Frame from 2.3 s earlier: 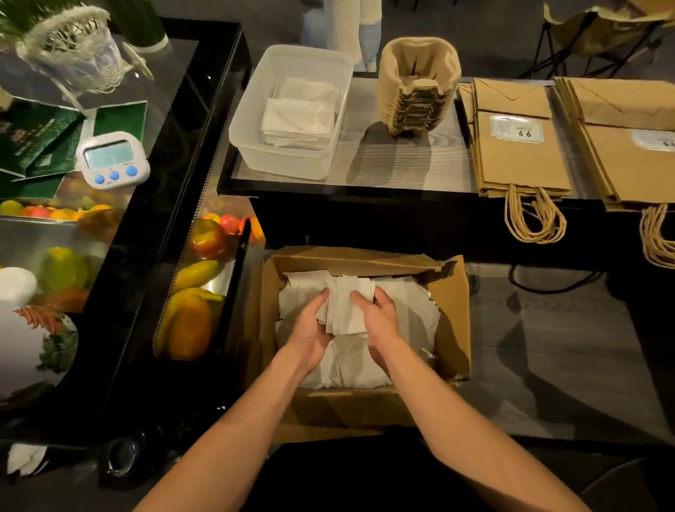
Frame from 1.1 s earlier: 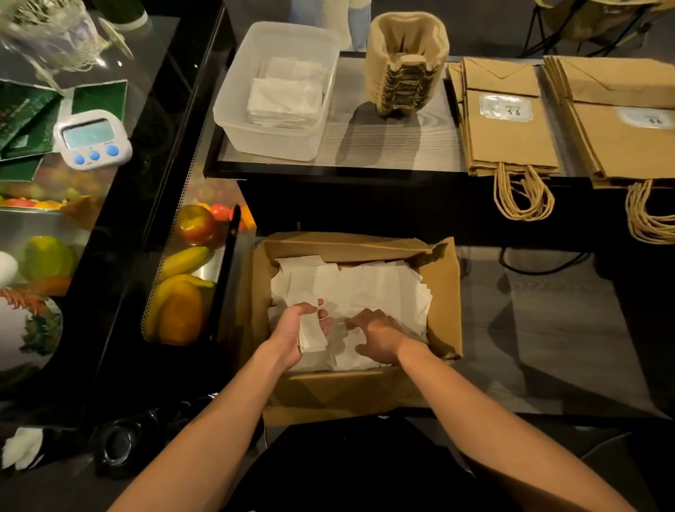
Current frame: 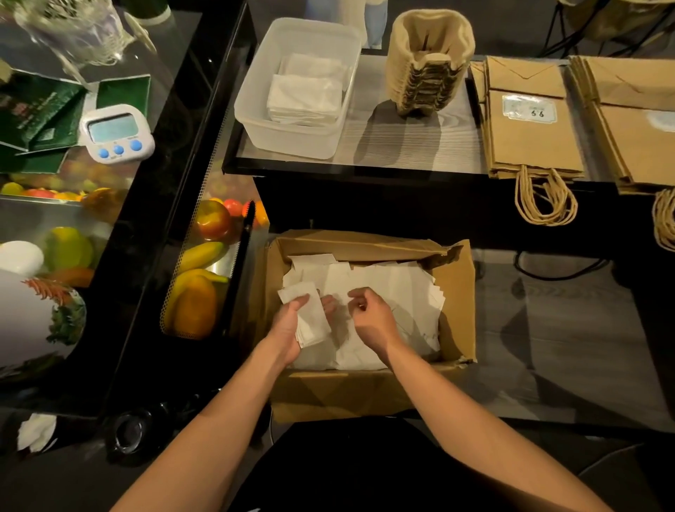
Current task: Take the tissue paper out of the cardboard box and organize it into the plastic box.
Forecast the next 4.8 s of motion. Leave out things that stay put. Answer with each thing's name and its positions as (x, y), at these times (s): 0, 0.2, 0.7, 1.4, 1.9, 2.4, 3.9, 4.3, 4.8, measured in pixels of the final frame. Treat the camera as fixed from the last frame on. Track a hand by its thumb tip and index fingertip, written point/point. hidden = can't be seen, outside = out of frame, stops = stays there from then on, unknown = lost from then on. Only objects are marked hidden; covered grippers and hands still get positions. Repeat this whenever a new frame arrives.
stack of white folded tissues: (306, 314) (300, 328) (298, 335) (317, 317) (334, 304) (331, 304) (324, 303) (325, 303) (321, 307)
left hand: (311, 296)/(325, 297) (308, 309)/(316, 313) (308, 321)/(306, 313) (325, 295)/(319, 297) (356, 302)/(349, 298) (353, 297)/(343, 295) (351, 285)/(324, 289) (350, 284)/(322, 290) (344, 289)/(328, 291)
right hand: (351, 305)/(347, 295) (320, 323)/(324, 312) (320, 345)/(317, 324) (367, 298)/(374, 292) (361, 299)/(373, 282) (376, 290)/(377, 300) (380, 294)/(382, 284) (376, 296)/(377, 289) (366, 295)/(359, 281)

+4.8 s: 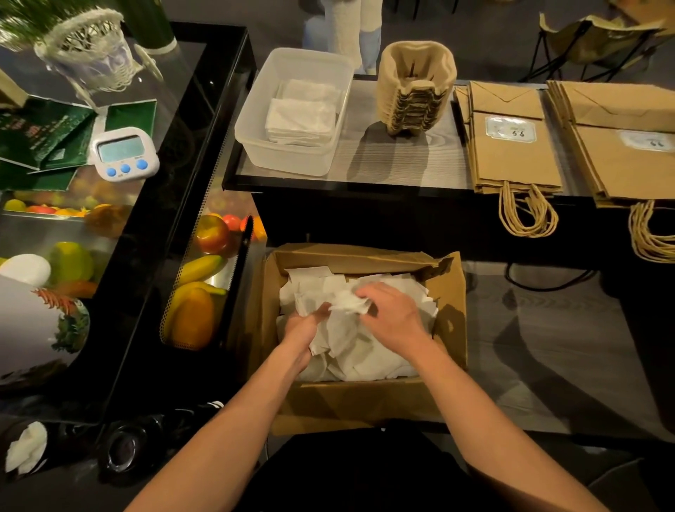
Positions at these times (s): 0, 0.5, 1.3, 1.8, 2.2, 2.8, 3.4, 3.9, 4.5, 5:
stack of white folded tissues: (316, 319) (328, 337) (324, 318) (333, 316) (331, 315) (335, 316) (336, 318) (341, 310) (338, 315) (319, 328)
left hand: (338, 301)/(324, 303) (339, 313)/(344, 313) (331, 303)/(323, 299) (333, 297)/(336, 298) (333, 297)/(336, 298) (332, 297)/(341, 297) (335, 299)/(340, 299) (327, 287)/(337, 292) (336, 302)/(349, 307) (325, 311)/(332, 312)
right hand: (359, 306)/(353, 292) (341, 328)/(340, 322) (367, 300)/(366, 289) (356, 303)/(365, 291) (358, 294)/(360, 286) (359, 302)/(360, 304) (357, 300)/(360, 297) (359, 296)/(362, 287) (362, 301)/(370, 281) (354, 319)/(372, 299)

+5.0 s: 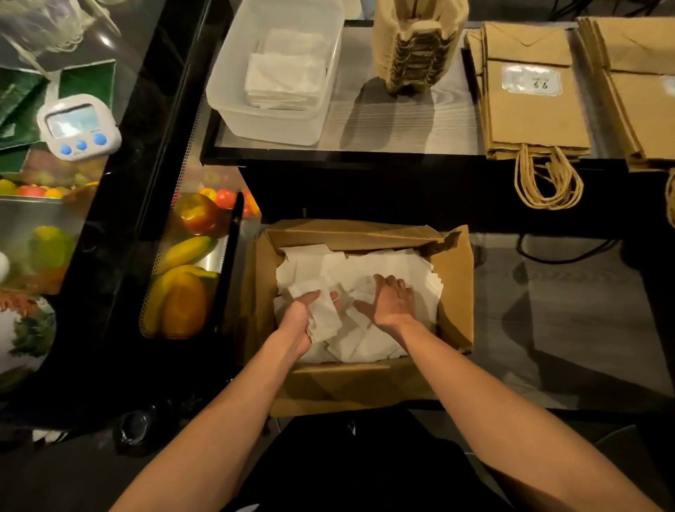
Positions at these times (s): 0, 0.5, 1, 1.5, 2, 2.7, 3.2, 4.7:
stack of white folded tissues: (317, 310) (312, 308) (321, 302) (322, 298) (324, 292) (328, 297) (334, 300) (307, 316)
left hand: (323, 292)/(331, 292) (317, 291)/(327, 292) (324, 271)/(333, 279) (338, 285)/(321, 285) (341, 282)/(325, 280) (335, 280)/(346, 280) (342, 280)/(356, 284) (313, 304)/(320, 301)
right hand: (355, 299)/(374, 277) (360, 291)/(353, 280) (361, 279)/(360, 273) (370, 292)/(369, 289) (364, 270)/(360, 269) (368, 265)/(375, 257) (344, 283)/(349, 261) (350, 321)/(347, 312)

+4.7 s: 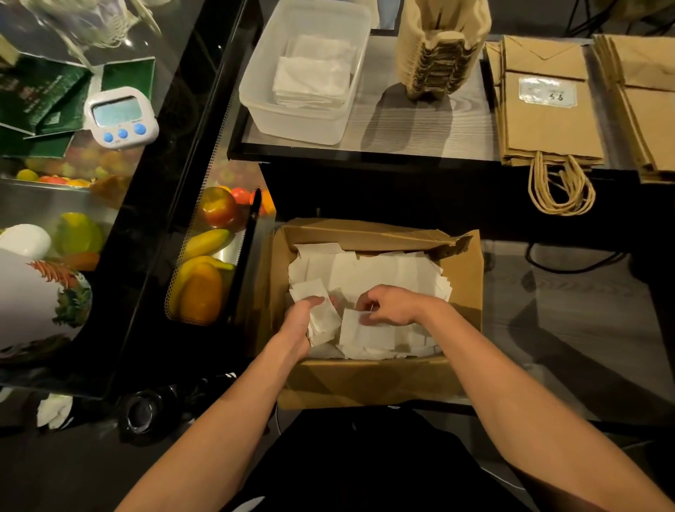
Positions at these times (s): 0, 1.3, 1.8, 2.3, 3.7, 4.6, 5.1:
stack of white folded tissues: (317, 311) (339, 299) (337, 296) (332, 296) (394, 240) (435, 109) (430, 109)
left hand: (325, 300)/(331, 298) (353, 273)/(352, 278) (358, 295)/(351, 287) (355, 290)/(342, 282) (412, 222)/(415, 219) (455, 89)/(438, 68) (439, 119)/(418, 64)
right hand: (361, 317)/(358, 309) (379, 286)/(374, 272) (382, 288)/(366, 272) (378, 283)/(374, 280) (419, 210)/(418, 189) (440, 132)/(452, 104) (437, 130)/(454, 76)

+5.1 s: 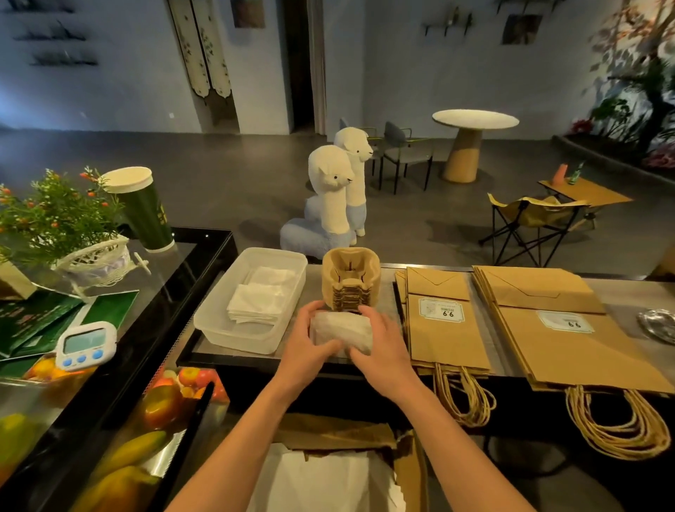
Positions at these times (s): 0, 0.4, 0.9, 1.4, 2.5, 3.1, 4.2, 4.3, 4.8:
stack of white folded tissues: (341, 330) (343, 329) (347, 327) (348, 328) (350, 332) (348, 333) (351, 320) (348, 317) (311, 300)
left hand: (346, 340)/(328, 300) (337, 340)/(331, 307) (342, 335)/(331, 300) (343, 344)/(335, 305) (329, 326)/(329, 314) (345, 324)/(337, 302) (332, 334)/(338, 315) (325, 332)/(334, 312) (289, 299)/(290, 288)
right hand: (349, 345)/(358, 305) (352, 339)/(355, 316) (349, 341)/(362, 302) (350, 348)/(360, 310) (349, 363)/(368, 296) (352, 344)/(355, 321) (363, 334)/(373, 295) (362, 328)/(375, 293) (335, 290)/(344, 276)

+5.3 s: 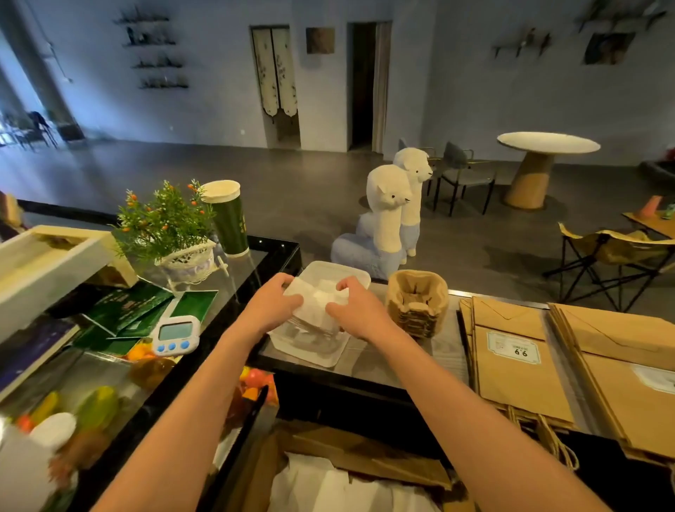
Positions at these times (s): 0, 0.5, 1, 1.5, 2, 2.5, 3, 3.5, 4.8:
stack of white folded tissues: (314, 304) (312, 318) (314, 330) (319, 331) (319, 337) (315, 345) stops
left hand: (300, 296)/(297, 280) (297, 322)/(304, 306) (302, 324)/(309, 322) (306, 316)/(319, 301) (311, 315)/(320, 302) (327, 296)/(330, 290) (346, 398)/(351, 393) outside outside
right hand: (327, 301)/(335, 285) (318, 329)/(324, 324) (319, 324)/(324, 325) (328, 318)/(333, 309) (325, 317)/(332, 312) (342, 302)/(336, 294) (384, 406)/(377, 396) outside outside

